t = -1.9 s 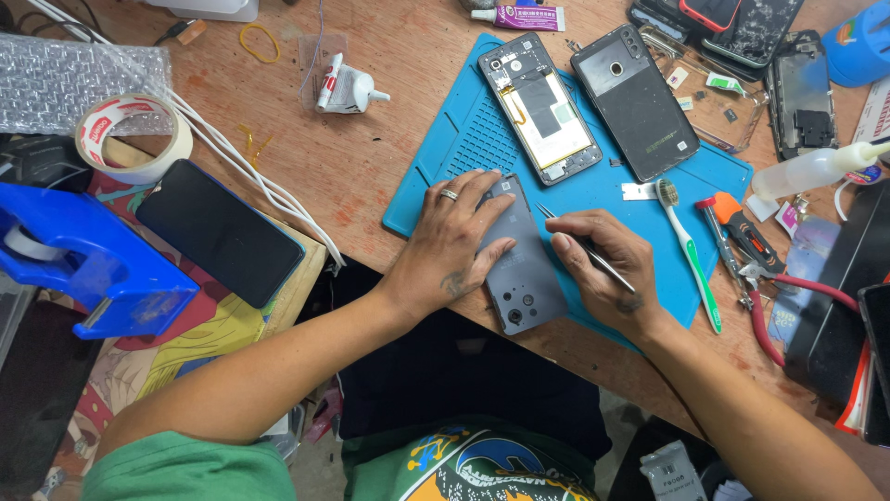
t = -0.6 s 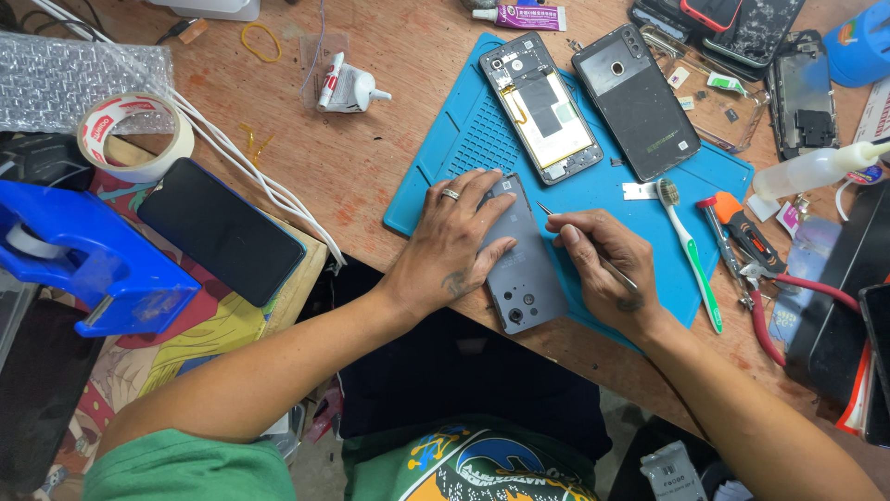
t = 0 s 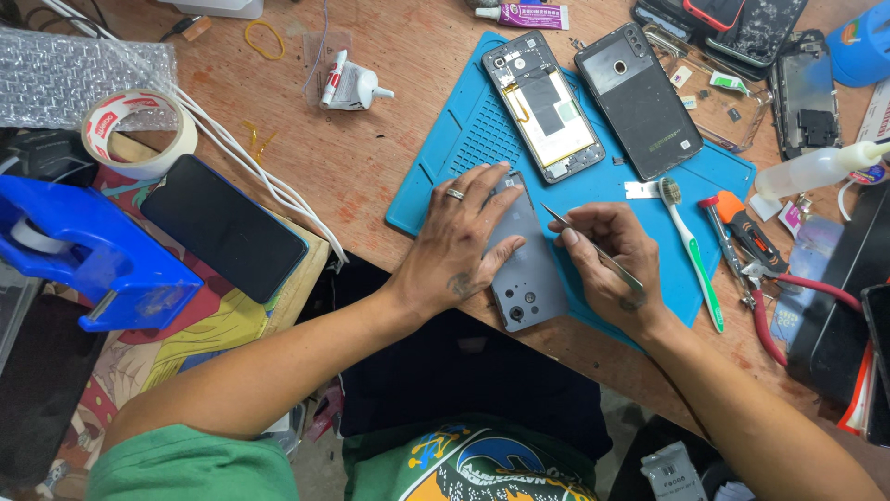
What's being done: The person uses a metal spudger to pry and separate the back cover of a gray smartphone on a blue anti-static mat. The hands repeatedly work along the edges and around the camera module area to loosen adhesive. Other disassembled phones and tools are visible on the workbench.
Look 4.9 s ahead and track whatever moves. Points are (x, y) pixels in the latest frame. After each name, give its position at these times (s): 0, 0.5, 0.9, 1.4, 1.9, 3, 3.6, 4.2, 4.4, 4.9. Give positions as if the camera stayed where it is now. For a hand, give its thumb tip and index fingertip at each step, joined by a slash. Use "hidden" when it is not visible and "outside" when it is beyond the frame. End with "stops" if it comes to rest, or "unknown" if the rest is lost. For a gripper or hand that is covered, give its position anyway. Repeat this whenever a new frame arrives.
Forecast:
metal tweezers (pry tool): (594, 248) (587, 250) (591, 254) (580, 251) (573, 252) (577, 246) (579, 239) (587, 241) (592, 243) (581, 250)
left hand: (520, 247)/(516, 192) (519, 253)/(517, 201) (519, 252)/(513, 194) (519, 253)/(513, 197) (519, 254)/(514, 197) (517, 254)/(516, 201) (517, 255)/(515, 200) (532, 219)/(533, 211) (523, 209)/(520, 209) (522, 200)/(508, 208)
right hand: (568, 233)/(575, 217) (558, 240)/(570, 236) (564, 245)/(576, 242) (555, 239)/(571, 239) (551, 237)/(558, 237) (553, 231)/(569, 233) (552, 225)/(565, 225) (559, 227)/(570, 227) (564, 230)/(581, 232) (553, 242)/(566, 239)

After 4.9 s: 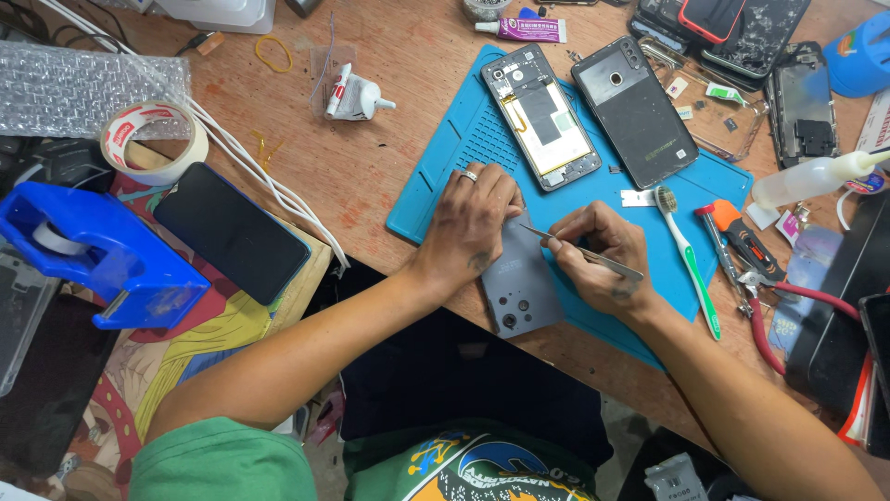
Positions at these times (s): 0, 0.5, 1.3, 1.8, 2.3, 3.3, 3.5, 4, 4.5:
gray phone back cover: (513, 259) (478, 256) stops
metal tweezers (pry tool): (581, 252) (583, 252) (563, 261) (564, 258) (567, 242) (549, 236) (559, 230) (557, 234) (549, 231)
left hand: (523, 202)/(509, 210) (505, 212)/(502, 215) (493, 187)/(487, 198) (505, 186)/(475, 210) (475, 238)/(498, 231) (501, 232)/(513, 214) (500, 232)/(510, 218) (498, 234)/(507, 214) (492, 230)/(507, 214)
right hand: (554, 244)/(566, 241) (553, 239)/(565, 237) (537, 249)/(553, 248) (537, 248)/(555, 247) (540, 232)/(554, 228) (531, 220)/(541, 219) stops

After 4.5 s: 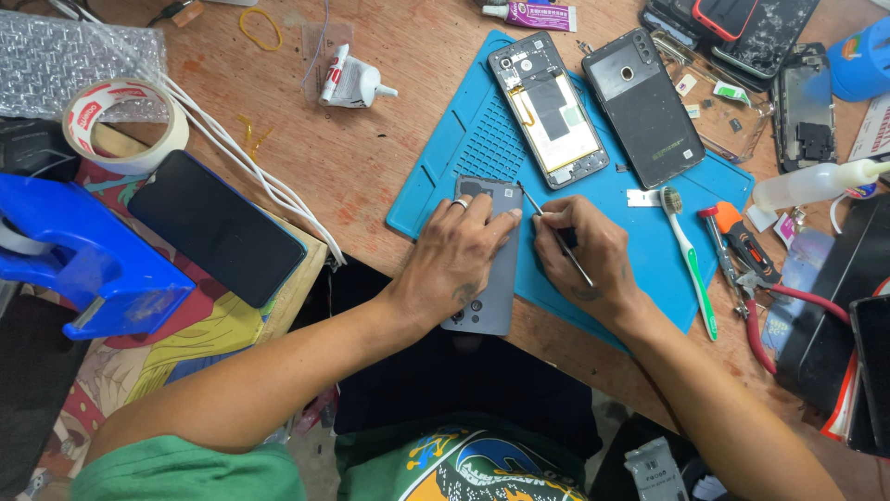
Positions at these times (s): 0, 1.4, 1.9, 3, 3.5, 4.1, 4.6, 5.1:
metal tweezers (pry tool): (556, 235) (582, 233) (583, 235) (581, 232) (586, 229) (564, 248) (537, 267) (538, 268)
left hand: (498, 233)/(514, 216) (520, 208)/(511, 189) (512, 193)/(499, 189) (521, 199)/(519, 196) (517, 193)/(503, 196) (528, 168)/(491, 180) (481, 208)/(493, 205) (471, 256)/(464, 247)
right hand: (537, 220)/(550, 221) (551, 219)/(564, 216) (553, 220)/(570, 219) (553, 217)/(567, 213) (557, 212)/(572, 208) (534, 242)/(539, 223) (508, 289)/(503, 256) (509, 288)/(501, 259)

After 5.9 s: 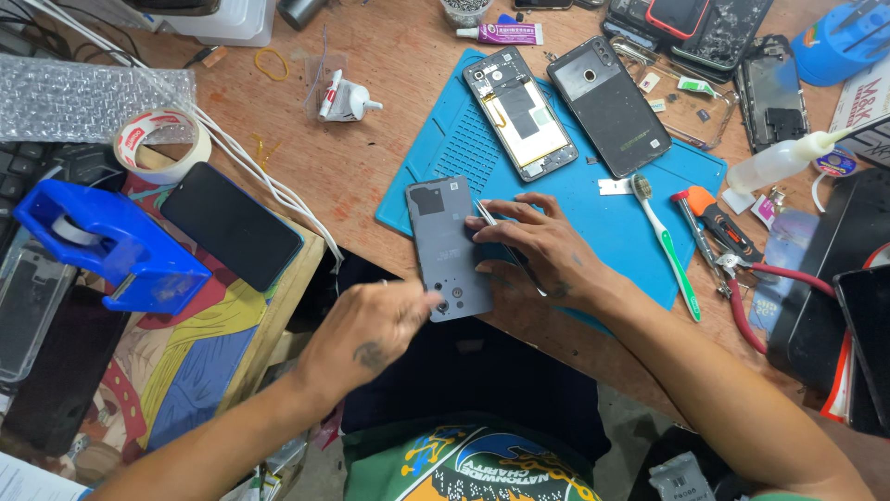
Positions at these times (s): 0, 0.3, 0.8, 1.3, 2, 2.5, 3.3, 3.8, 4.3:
gray phone back cover: (449, 249) (448, 251) (448, 250) (460, 245) (458, 225) stops
metal tweezers (pry tool): (512, 248) (509, 250) (511, 252) (579, 221) (585, 206) (579, 241) (560, 243) stops
left hand: (425, 308)/(405, 316) (402, 377)/(423, 365) (411, 254)/(399, 210) (477, 237)/(442, 176) (501, 241)/(501, 195) (506, 232)/(494, 185) stops
right hand: (484, 273)/(477, 244) (483, 274)/(477, 245) (490, 268)/(477, 242) (558, 197)/(534, 177) (565, 189)/(554, 182) (552, 226)/(559, 223) (539, 227)/(553, 226) stops

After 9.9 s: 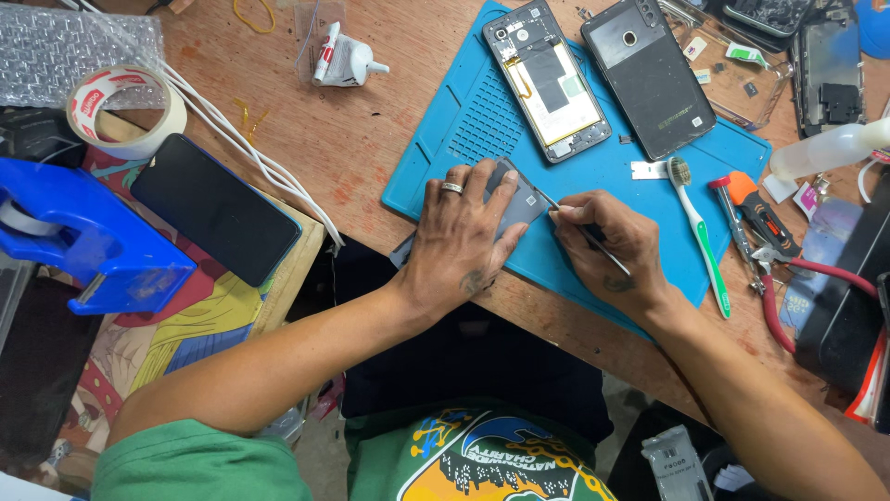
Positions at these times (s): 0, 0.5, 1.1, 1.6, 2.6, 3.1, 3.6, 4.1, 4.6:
right hand: (554, 221)/(567, 217) (555, 218)/(566, 220) (560, 228)/(573, 226) (557, 219)/(555, 201) (556, 235)/(570, 237) (553, 227)/(563, 226) (557, 228)/(574, 232) stops

